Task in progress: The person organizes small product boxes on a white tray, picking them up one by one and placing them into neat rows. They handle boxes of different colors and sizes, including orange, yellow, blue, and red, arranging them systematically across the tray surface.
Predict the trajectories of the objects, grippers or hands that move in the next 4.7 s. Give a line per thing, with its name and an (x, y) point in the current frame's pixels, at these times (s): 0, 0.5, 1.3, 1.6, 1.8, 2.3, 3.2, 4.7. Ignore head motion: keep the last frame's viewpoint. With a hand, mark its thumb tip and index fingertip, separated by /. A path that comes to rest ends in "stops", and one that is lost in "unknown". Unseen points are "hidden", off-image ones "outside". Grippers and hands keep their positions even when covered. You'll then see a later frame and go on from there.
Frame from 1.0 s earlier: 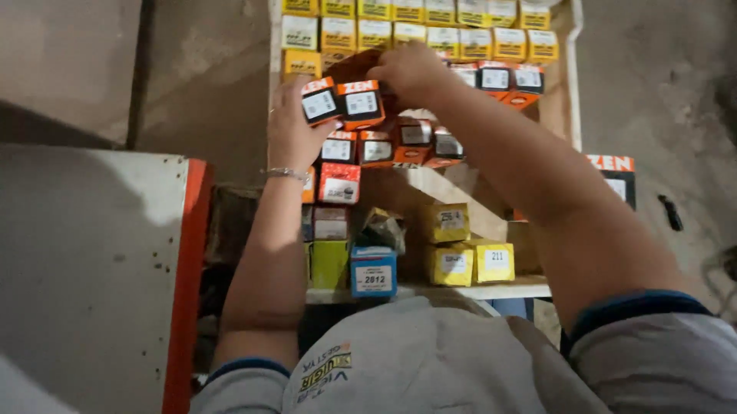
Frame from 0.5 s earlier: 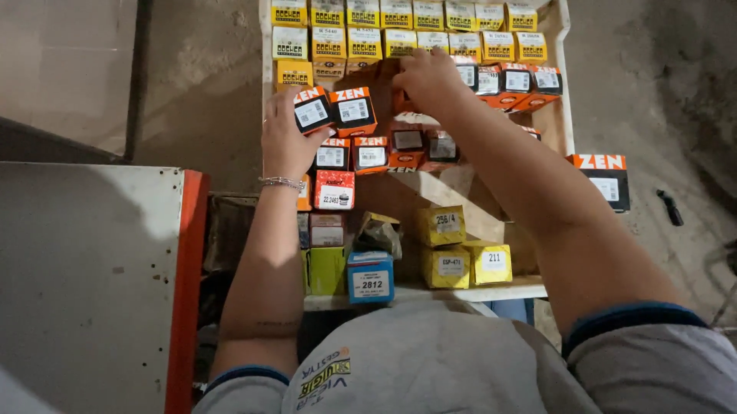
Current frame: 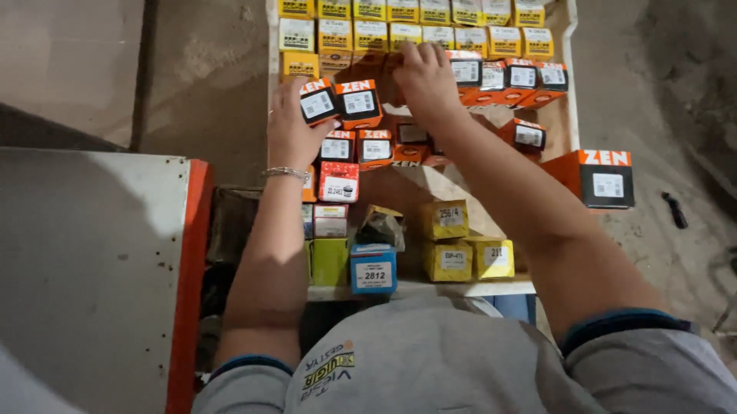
orange and black ZEN box: (317, 102) (314, 104) (314, 110) (339, 82) (338, 71) stops
orange and black ZEN box: (358, 102) (362, 92) (374, 75) stops
left hand: (334, 120)/(310, 81) (332, 120)/(305, 78) (299, 92)/(296, 77) (301, 90)/(304, 82) (305, 93)/(301, 82) (315, 104)/(306, 86) (313, 104)/(305, 88) (323, 105)/(317, 94)
right hand: (409, 90)/(401, 82) (361, 121)/(359, 85) (326, 129)/(322, 101) (349, 96)/(352, 74) (351, 87)/(343, 43) (527, 38)/(539, 21) (539, 58)/(565, 67) (522, 75)/(554, 50)

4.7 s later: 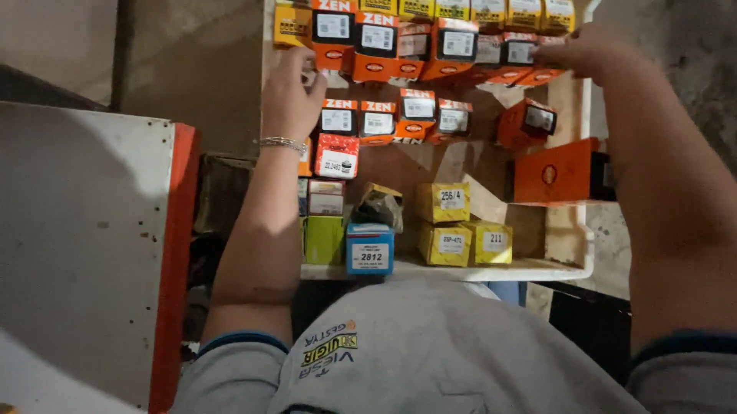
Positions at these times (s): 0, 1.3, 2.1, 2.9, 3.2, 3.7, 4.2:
left hand: (322, 76)/(316, 62) (312, 76)/(315, 63) (278, 50)/(271, 35) (201, 65)/(212, 46) (274, 50)/(247, 41) (308, 62)/(288, 45) (285, 53)/(269, 37)
right hand: (535, 57)/(570, 32) (473, 227)/(461, 205) (472, 236)/(464, 203) (431, 225)/(423, 214) (433, 225)/(424, 215) (604, 119)/(602, 99) (537, 144)/(519, 100)

